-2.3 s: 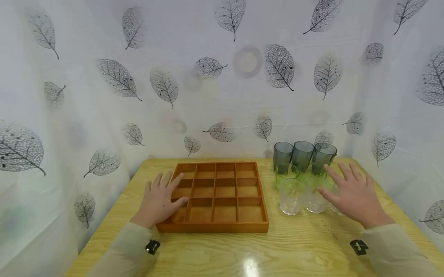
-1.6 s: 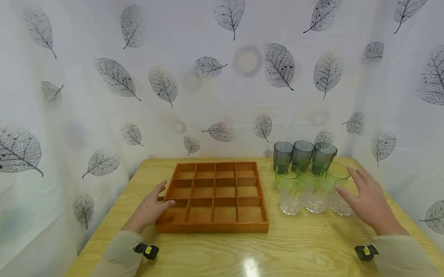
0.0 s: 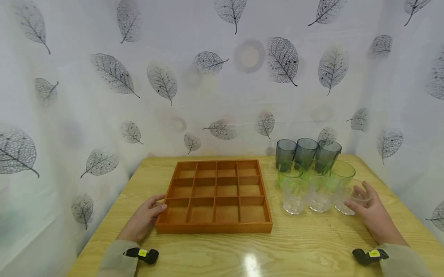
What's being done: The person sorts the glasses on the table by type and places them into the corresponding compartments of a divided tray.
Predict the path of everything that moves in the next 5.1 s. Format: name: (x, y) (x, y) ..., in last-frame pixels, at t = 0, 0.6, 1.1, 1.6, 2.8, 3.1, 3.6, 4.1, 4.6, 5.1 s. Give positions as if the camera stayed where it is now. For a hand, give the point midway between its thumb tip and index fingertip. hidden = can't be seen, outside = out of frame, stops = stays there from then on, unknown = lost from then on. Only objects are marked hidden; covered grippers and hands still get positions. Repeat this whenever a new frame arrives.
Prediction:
clear faceted glass: (350, 198) (352, 198) (360, 196) (363, 188) (310, 176) (291, 176) (259, 174) (234, 166) (215, 157) (208, 156)
right hand: (356, 191) (355, 191) (363, 190) (365, 179) (311, 168) (291, 168) (259, 165) (234, 159) (215, 150) (208, 150)

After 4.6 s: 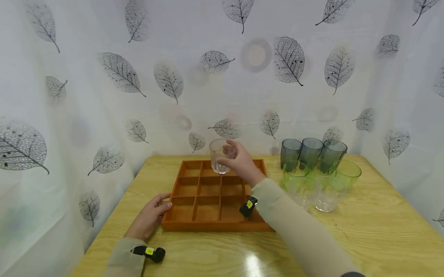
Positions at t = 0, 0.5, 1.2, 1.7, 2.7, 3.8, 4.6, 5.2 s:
clear faceted glass: (222, 156) (214, 155) (214, 161) (212, 163) stops
right hand: (221, 149) (214, 149) (215, 154) (213, 159) (214, 160) (230, 145) (263, 150) (312, 160)

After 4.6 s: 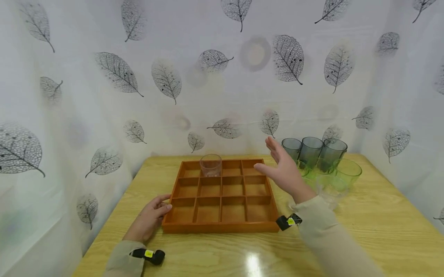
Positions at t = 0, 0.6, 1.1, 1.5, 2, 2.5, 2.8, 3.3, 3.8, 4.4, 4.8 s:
clear faceted glass: (330, 195) (330, 195) (330, 195) (330, 195) (331, 195) (330, 195) (331, 194) (331, 195) (333, 195) (339, 190) (341, 183)
right hand: (262, 150) (313, 160) (341, 174) (344, 180) (336, 185) (334, 186) (332, 186) (331, 187) (334, 187) (340, 182) (341, 176)

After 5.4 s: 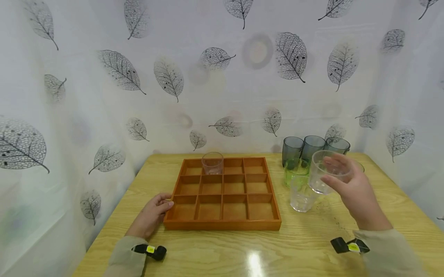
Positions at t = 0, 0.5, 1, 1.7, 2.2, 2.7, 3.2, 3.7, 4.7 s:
clear faceted glass: (327, 172) (307, 167) (283, 164) (262, 155) (248, 154) (238, 153) (237, 156) (236, 160) (235, 162)
right hand: (327, 165) (306, 160) (282, 156) (261, 148) (248, 145) (238, 145) (239, 149) (238, 155) (237, 160)

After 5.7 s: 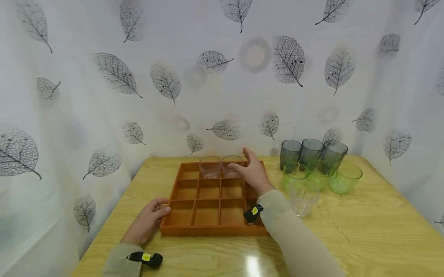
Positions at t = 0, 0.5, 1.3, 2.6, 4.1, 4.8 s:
clear faceted glass: (303, 198) (303, 198) (303, 198) (303, 198) (310, 204) (310, 204)
right hand: (237, 155) (243, 153) (277, 160) (312, 186) (309, 188) (306, 189)

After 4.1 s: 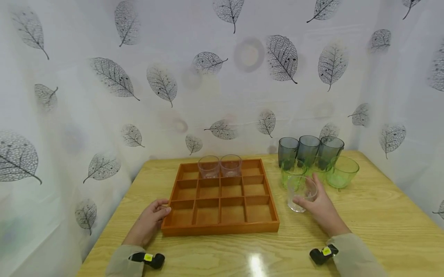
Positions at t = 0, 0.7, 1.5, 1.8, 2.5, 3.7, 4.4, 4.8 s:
clear faceted glass: (300, 195) (300, 195) (300, 197) (298, 198) (292, 193) (277, 178) (266, 164) (257, 157)
right hand: (306, 184) (303, 185) (300, 188) (298, 188) (293, 185) (278, 169) (270, 155) (259, 150)

